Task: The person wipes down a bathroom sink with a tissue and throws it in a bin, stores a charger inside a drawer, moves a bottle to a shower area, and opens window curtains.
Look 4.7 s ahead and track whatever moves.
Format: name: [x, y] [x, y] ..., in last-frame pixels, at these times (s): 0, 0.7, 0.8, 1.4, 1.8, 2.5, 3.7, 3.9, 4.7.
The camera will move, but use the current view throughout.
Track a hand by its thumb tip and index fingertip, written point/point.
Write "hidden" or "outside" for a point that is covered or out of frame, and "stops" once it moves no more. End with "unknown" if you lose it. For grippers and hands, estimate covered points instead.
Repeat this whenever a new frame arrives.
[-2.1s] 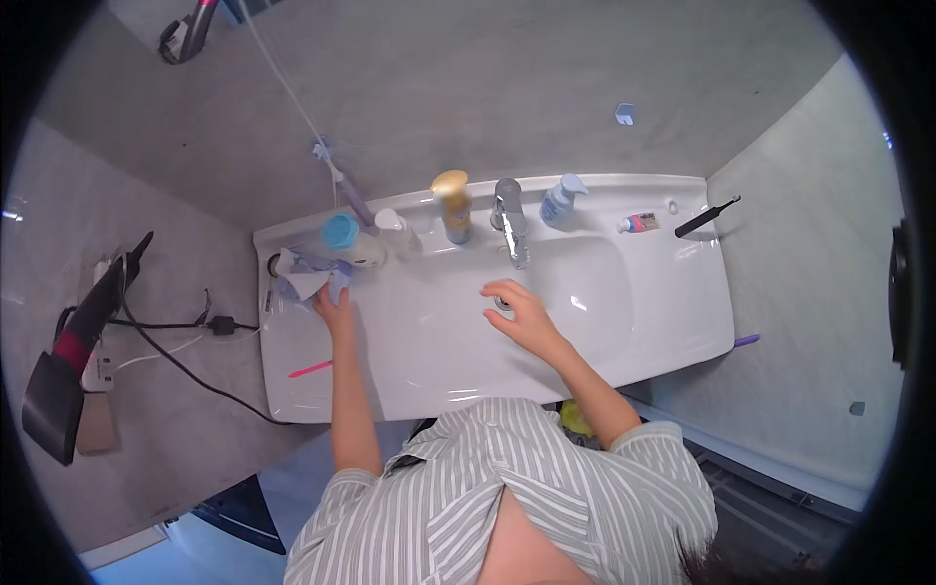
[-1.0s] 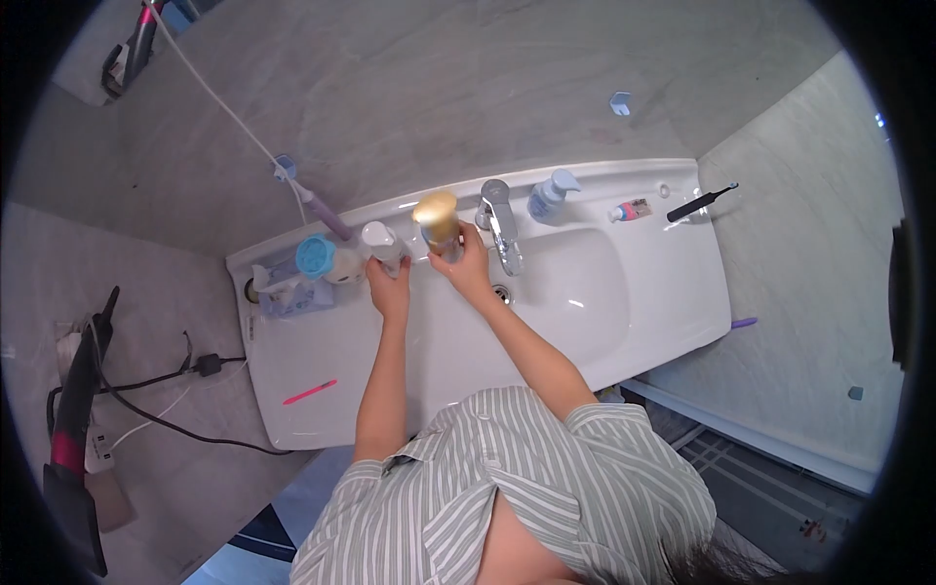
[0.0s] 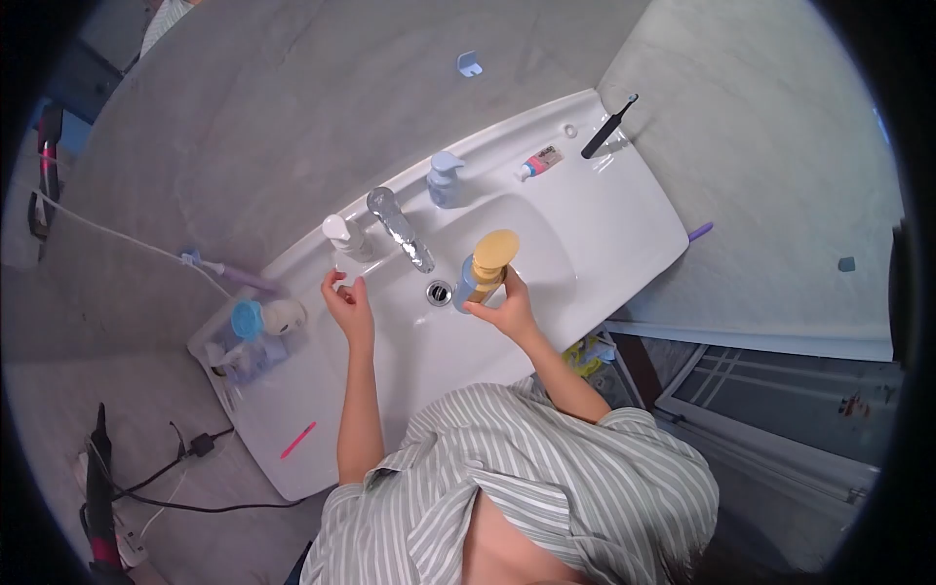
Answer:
blue and gold pump bottle: [484, 273] [407, 322] [402, 323] [408, 340] [445, 365] [504, 364] [443, 310] [452, 306] [568, 291]
light blue soap dispenser: [445, 180] [445, 180] [445, 180] [472, 194] [679, 386] [653, 379] [428, 196] stops
left hand: [367, 281]/[338, 270] [427, 360]/[400, 331] [427, 362]/[400, 334] [444, 375]/[416, 344] [466, 400]/[453, 359] [530, 380]/[500, 353] [482, 334]/[453, 306] [489, 329]/[461, 301] [566, 332]/[552, 296]
right hand: [465, 306]/[483, 271] [434, 335]/[429, 298] [450, 280]/[456, 251] [465, 211]/[482, 193] [673, 386]/[681, 384] [652, 376]/[655, 379] [437, 214]/[447, 186] [495, 190]/[504, 175] [576, 328]/[578, 287]

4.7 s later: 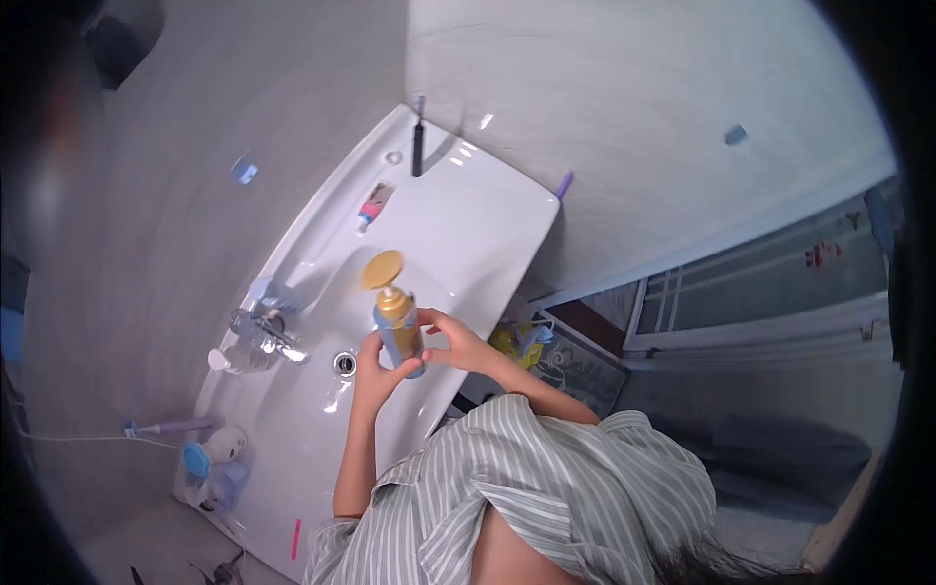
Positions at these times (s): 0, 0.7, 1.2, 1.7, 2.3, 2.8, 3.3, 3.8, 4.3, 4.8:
blue and gold pump bottle: [398, 323] [693, 380] [731, 293] [742, 197] [741, 129] [738, 113] [736, 77] [719, 68] stops
left hand: [419, 358]/[395, 332] [688, 407]/[680, 391] [731, 313]/[721, 294] [739, 205]/[735, 194] [739, 136]/[735, 126] [731, 106]/[728, 102] [714, 77]/[714, 74] [714, 79]/[714, 78] [709, 75]/[708, 77] [737, 95]/[736, 94]
right hand: [420, 352]/[411, 312] [698, 400]/[696, 380] [731, 304]/[729, 291] [742, 202]/[739, 196] [742, 129]/[740, 128] [737, 114]/[737, 113] [733, 77]/[737, 77] [717, 69]/[720, 69] [713, 69]/[712, 66] [749, 94]/[749, 96]

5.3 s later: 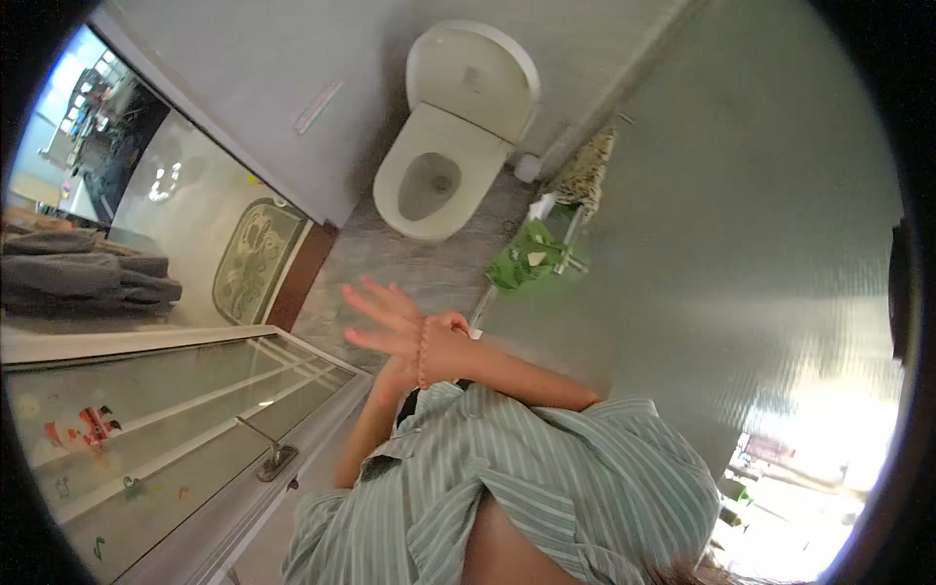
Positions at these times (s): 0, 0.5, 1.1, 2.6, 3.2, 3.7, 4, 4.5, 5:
left hand: [456, 336]/[462, 327] [255, 250]/[257, 244] [140, 204]/[142, 203] [66, 161]/[67, 162] [43, 193]/[44, 193] [35, 240]/[35, 242] [27, 282]/[28, 286] [25, 340]/[27, 343] unknown
right hand: [376, 377]/[345, 323] [211, 237]/[211, 244] [136, 195]/[138, 192] [66, 145]/[68, 147] [45, 189]/[45, 191] [31, 239]/[32, 241] [27, 282]/[27, 283] [25, 338]/[26, 340] unknown

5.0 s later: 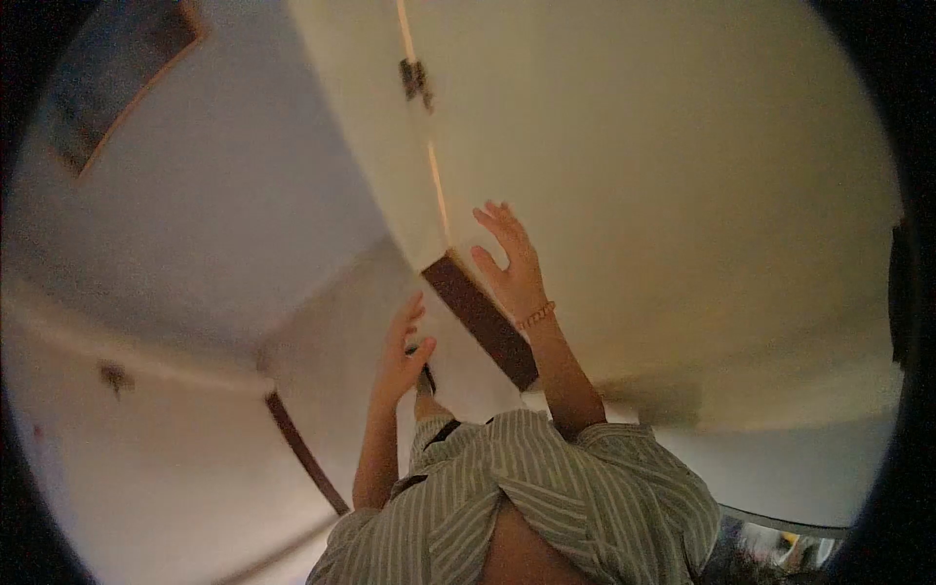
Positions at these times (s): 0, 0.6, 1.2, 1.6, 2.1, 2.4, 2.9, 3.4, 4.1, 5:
cream door with lever handle: [614, 190] [573, 97] [550, 192] [560, 201] [466, 159] [554, 109] hidden hidden hidden hidden
left hand: [435, 336]/[420, 297] [500, 128]/[492, 87] [493, 118]/[498, 108] [527, 137]/[540, 138] [484, 185]/[502, 202] [593, 128]/[604, 144] [648, 111]/[648, 116] [711, 114]/[711, 119] [723, 92]/[723, 95] [715, 72]/[714, 73]
right hand: [473, 250]/[474, 218] [559, 139]/[563, 127] [492, 225]/[501, 221] [432, 139]/[440, 128] [481, 118]/[490, 111] [576, 115]/[579, 115] [667, 102]/[665, 102] [716, 119]/[713, 119] [728, 95]/[727, 95] [719, 72]/[717, 72]

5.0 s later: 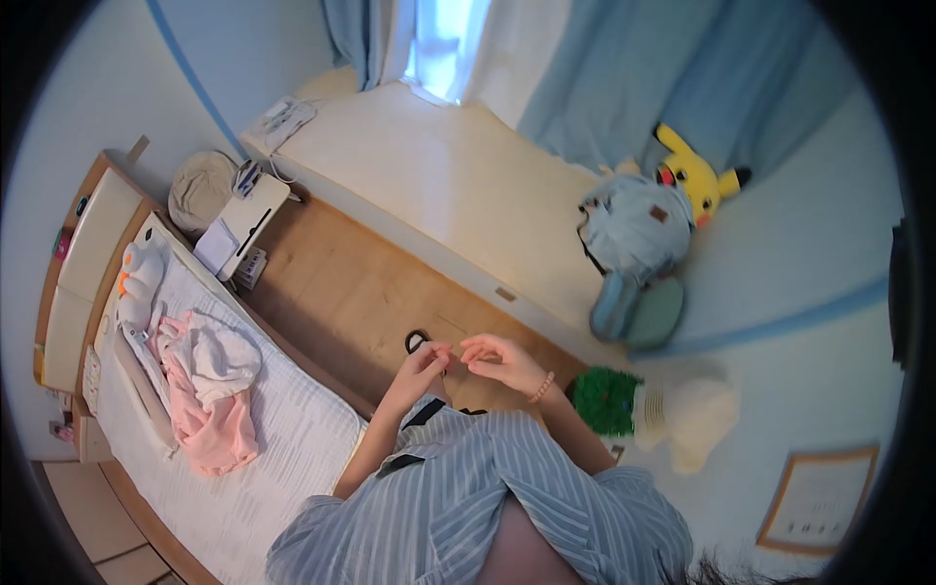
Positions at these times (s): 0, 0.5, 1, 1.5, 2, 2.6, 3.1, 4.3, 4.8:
white sheer curtain: [445, 47] [445, 47] [445, 47] outside outside outside outside outside outside
blue curtain with beige edge: [366, 38] [366, 38] [366, 38] [366, 38] [366, 38] [366, 38] [366, 38] outside outside
left hand: [446, 355]/[451, 345] [319, 161]/[325, 161] [329, 36]/[333, 34] outside outside outside outside outside outside
right hand: [471, 365]/[462, 346] [372, 148]/[371, 147] [413, 17]/[427, 11] outside outside outside outside outside outside

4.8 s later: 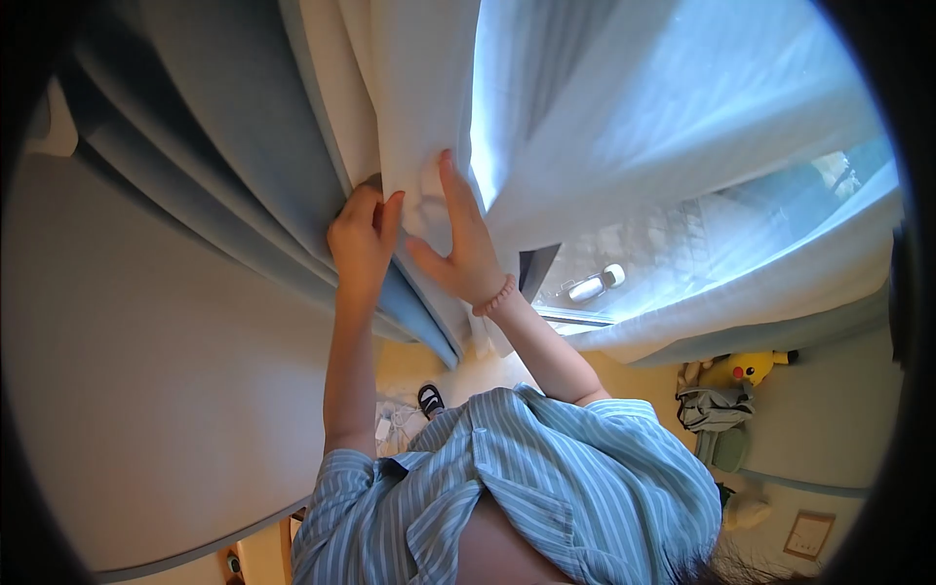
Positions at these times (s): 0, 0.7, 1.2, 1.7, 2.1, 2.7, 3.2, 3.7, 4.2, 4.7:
blue curtain with beige edge: [263, 146] [204, 148] [227, 157] [200, 157] [210, 176] [219, 200] [226, 216] [266, 238] [277, 239] [303, 233]
left hand: [402, 193]/[384, 209] [226, 219]/[217, 235] [83, 191]/[66, 192] unknown
right hand: [411, 243]/[434, 167] [237, 207]/[246, 156] unknown

